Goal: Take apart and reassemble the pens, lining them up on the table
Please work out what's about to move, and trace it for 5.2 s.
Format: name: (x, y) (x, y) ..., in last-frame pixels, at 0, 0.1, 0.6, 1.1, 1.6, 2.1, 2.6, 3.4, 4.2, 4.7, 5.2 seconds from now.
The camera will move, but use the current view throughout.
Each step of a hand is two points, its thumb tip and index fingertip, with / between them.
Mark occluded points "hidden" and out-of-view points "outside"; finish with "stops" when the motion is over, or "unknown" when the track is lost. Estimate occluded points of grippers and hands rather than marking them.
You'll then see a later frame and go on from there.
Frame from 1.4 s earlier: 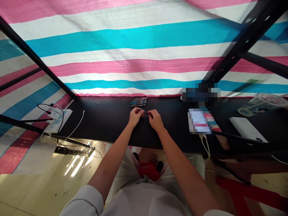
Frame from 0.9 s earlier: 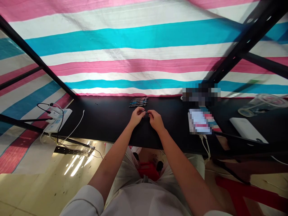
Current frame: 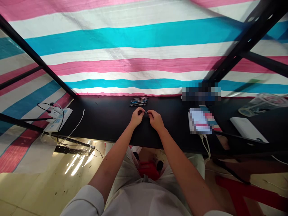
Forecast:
left hand: (144, 113)/(144, 111) (144, 111)/(143, 110) (145, 112)/(145, 111) (144, 110)/(143, 112) (142, 108)/(141, 110) (141, 108)/(140, 110) (142, 108)/(141, 110) (139, 113)/(139, 113) (132, 107)/(132, 105) (132, 107)/(133, 107) (133, 96)/(136, 100)
right hand: (150, 115)/(147, 113) (150, 115)/(147, 113) (150, 114)/(146, 113) (150, 115)/(149, 112) (152, 112)/(151, 113) (153, 110)/(153, 114) (154, 110)/(154, 111) (151, 113)/(151, 113) (154, 106)/(152, 107) (153, 107)/(152, 106) (143, 106)/(143, 109)

